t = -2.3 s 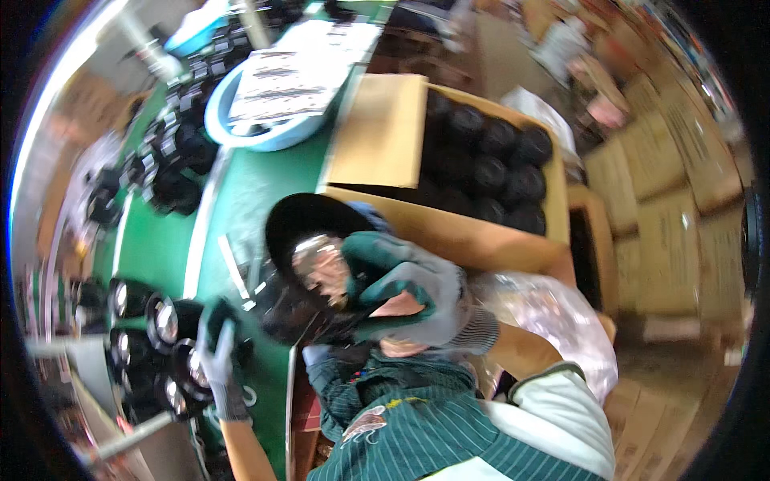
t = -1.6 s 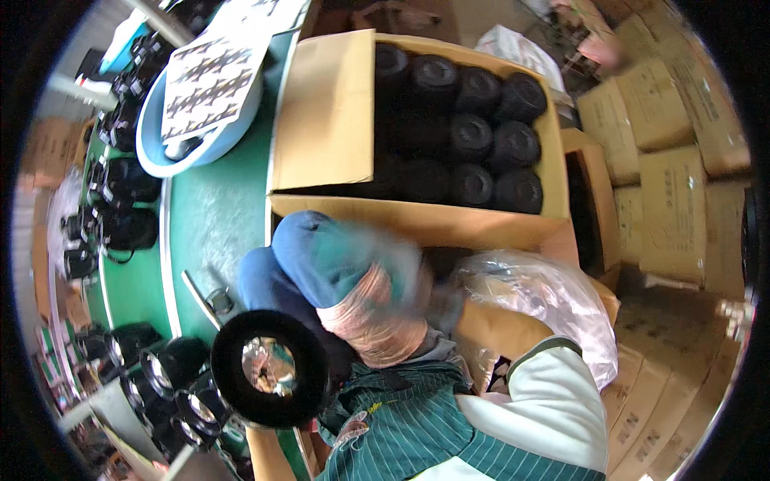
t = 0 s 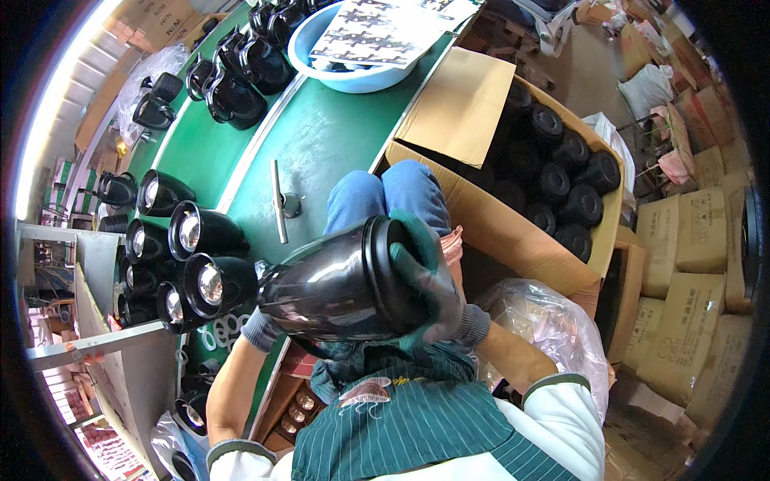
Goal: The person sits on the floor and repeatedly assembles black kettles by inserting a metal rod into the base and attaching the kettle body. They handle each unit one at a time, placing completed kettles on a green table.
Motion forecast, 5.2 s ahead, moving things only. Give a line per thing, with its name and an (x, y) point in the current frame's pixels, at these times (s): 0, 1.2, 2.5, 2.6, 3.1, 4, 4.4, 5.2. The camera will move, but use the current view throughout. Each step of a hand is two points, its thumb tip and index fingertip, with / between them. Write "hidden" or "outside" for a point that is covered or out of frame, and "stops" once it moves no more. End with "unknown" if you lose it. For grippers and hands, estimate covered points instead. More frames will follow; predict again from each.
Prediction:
black kettle body: (331, 286) (312, 283) (340, 220) (391, 224) (381, 300) (376, 314) stops
metal T-handle wrench: (282, 202) (282, 202) (282, 202) (282, 202) (271, 192) (392, 227) (375, 277) (321, 173)
round black base cap: (403, 277) (397, 258) (410, 185) (414, 146) (379, 274) (403, 268) (371, 289) (377, 282)
left hand: (297, 291)/(315, 269) (257, 279)/(255, 255) (274, 244)/(258, 212) (343, 289)/(325, 248) (293, 190)/(263, 180) (403, 275)/(374, 225) (351, 226)/(374, 188) (266, 170)/(307, 173)
right hand: (395, 352)/(383, 249) (385, 266)/(390, 213) (396, 237)/(404, 193) (442, 172)/(413, 160) (412, 260)/(395, 223) (389, 187)/(370, 184) (449, 301)/(423, 314) (395, 335)/(408, 250)

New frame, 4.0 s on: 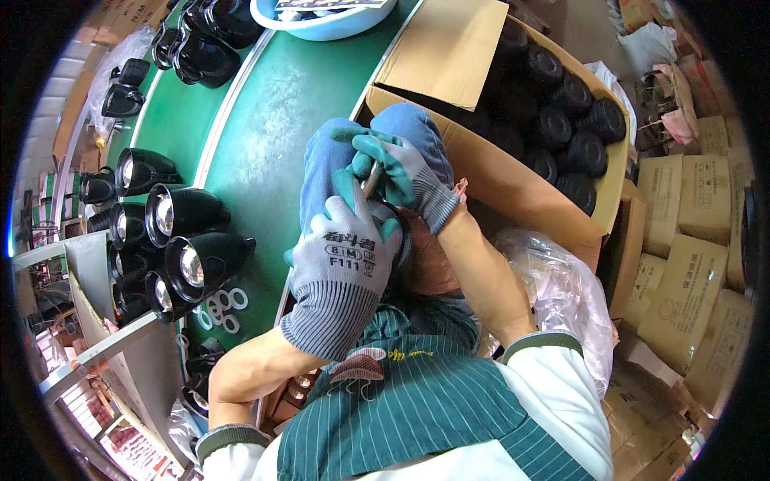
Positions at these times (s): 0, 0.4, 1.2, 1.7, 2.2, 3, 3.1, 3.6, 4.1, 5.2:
black kettle body: (395, 255) (395, 255) (395, 255) (366, 227) (182, 103) (178, 95) stops
black kettle body: (186, 213) (186, 213) (186, 213) (186, 213) (186, 213) (182, 202) (187, 184) (312, 214) (318, 222) (331, 249)
metal T-handle wrench: (371, 184) (345, 245) (290, 133) (267, 166) stops
round black base cap: (387, 228) (348, 262) (356, 250) (390, 183) (205, 92) hidden hidden hidden hidden hidden
round black base cap: hidden hidden hidden hidden hidden hidden hidden hidden (559, 134) (419, 246)
left hand: (387, 238)/(349, 184) (316, 192)/(342, 142) (229, 140)/(276, 135) (278, 197)/(247, 180) (179, 139)/(153, 124) (105, 236)/(92, 217) (118, 269)/(101, 247) (249, 215)/(244, 188) (303, 232)/(314, 219) (316, 275)/(327, 230)
right hand: (363, 139)/(343, 138) (438, 273)/(409, 286) (381, 309)/(388, 211) (394, 251)/(401, 177) (289, 90)/(273, 100) (196, 206)/(180, 202) (200, 192)/(186, 180) (374, 237)/(388, 173) (529, 133)/(561, 114) (408, 313)/(403, 222)

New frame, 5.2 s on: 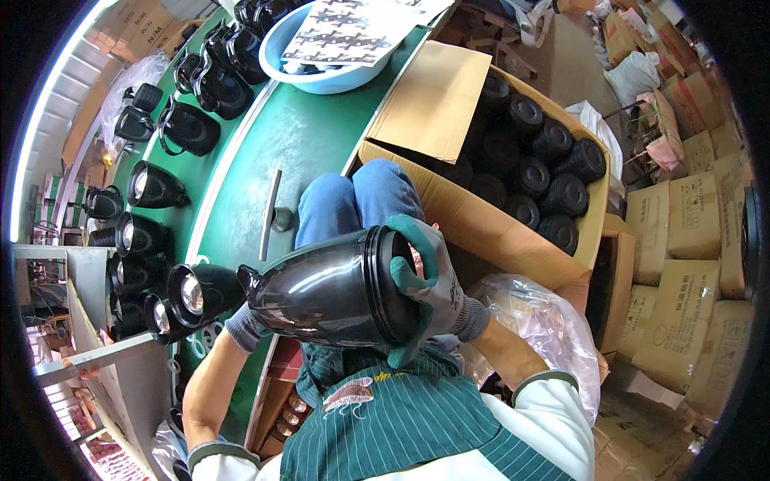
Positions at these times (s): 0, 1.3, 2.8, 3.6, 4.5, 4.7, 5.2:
black kettle body: (322, 289) (305, 253) (278, 263) (358, 292) (348, 319) stops
metal T-handle wrench: (273, 215) (273, 215) (273, 215) (272, 208) (359, 249) (340, 279) (345, 273)
round black base cap: (398, 286) (407, 227) (369, 251) (362, 250) (374, 274) (344, 289) (335, 288)
left hand: (308, 311)/(320, 271) (262, 258)/(260, 228) (223, 268)/(221, 239) (282, 224)/(258, 208) (367, 286)/(341, 239) (310, 239)/(320, 212) (350, 205)/(372, 187)
right hand: (389, 346)/(383, 264) (396, 251)/(384, 211) (386, 310)/(379, 211) (372, 277)/(367, 218) (379, 194)/(342, 186) (397, 235)/(367, 234) (391, 375)/(397, 349)

